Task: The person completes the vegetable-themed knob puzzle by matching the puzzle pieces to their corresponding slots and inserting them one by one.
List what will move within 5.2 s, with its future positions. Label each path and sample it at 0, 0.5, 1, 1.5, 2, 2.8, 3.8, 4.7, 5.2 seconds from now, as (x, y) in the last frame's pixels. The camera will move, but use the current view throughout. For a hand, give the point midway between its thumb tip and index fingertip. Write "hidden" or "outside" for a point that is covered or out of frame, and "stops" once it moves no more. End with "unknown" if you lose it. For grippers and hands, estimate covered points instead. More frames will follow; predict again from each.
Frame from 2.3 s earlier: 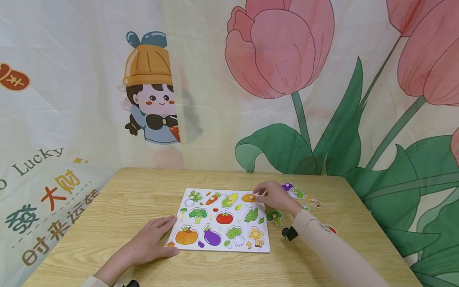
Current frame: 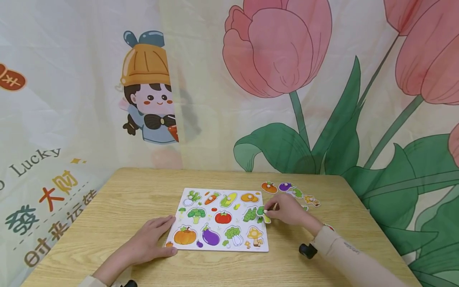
green broccoli puzzle piece: (264, 213) (242, 212) (220, 212) (205, 213) (197, 213) stops
right hand: (253, 211) (231, 211) (210, 211) (198, 211) (189, 210) (186, 210) (186, 210) (238, 199) (278, 205)

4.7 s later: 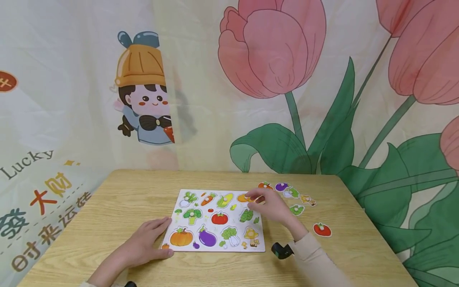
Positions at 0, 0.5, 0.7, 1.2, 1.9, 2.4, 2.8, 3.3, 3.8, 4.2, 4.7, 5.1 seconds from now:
red tomato puzzle piece: (322, 230) (322, 230) (322, 230) (322, 230) (321, 230) (320, 231) (308, 226) (276, 218) (249, 215) (233, 217) (222, 217) (219, 218)
right hand: (234, 200) (274, 205) (286, 209) (305, 220) (306, 226) (306, 228) (294, 223) (263, 215) (236, 213) (221, 213) (211, 214) (208, 215)

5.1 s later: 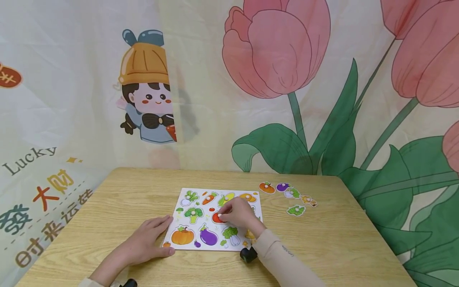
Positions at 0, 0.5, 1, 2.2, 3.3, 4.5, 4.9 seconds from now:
green pea pod puzzle piece: (296, 210) (296, 210) (296, 210) (296, 210) (296, 210) (294, 212) (286, 211)
right hand: (209, 214) (209, 213) (209, 214) (228, 203) (286, 202) (282, 210) (275, 208)

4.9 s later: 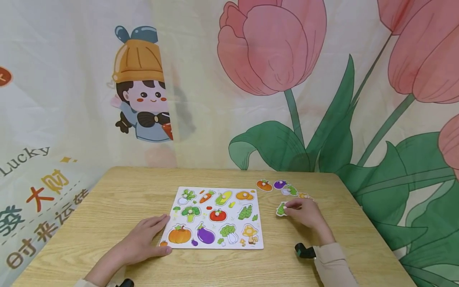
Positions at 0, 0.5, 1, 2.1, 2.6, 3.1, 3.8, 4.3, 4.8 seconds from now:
green pea pod puzzle piece: (283, 209) (266, 210) (252, 212) (245, 212) stops
right hand: (272, 206) (255, 208) (241, 209) (234, 210) (234, 209) (234, 209) (234, 209) (244, 194) (254, 183)

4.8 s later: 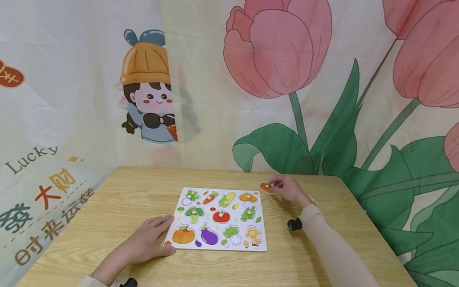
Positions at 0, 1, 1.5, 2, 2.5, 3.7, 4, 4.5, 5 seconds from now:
orange pumpkin puzzle piece: (268, 187) (267, 188) (268, 188) (262, 189) (245, 204) (190, 234) (189, 236) (186, 235) (183, 235)
right hand: (258, 185) (253, 185) (254, 185) (248, 186) (232, 201) (179, 230) (178, 232) (174, 231) (170, 231)

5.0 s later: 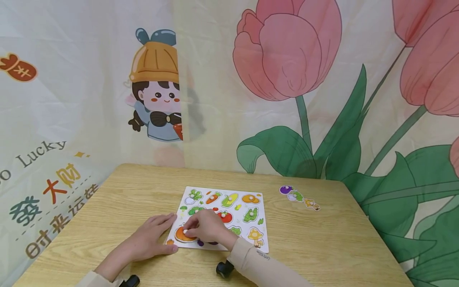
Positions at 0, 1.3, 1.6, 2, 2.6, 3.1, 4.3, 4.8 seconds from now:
purple eggplant puzzle piece: (286, 190) (286, 190) (286, 190) (286, 190) (286, 190) (285, 189) (270, 191) (242, 205)
right hand: (174, 230) (174, 230) (186, 221) (230, 198) (272, 185) (276, 185) (258, 187) (229, 200)

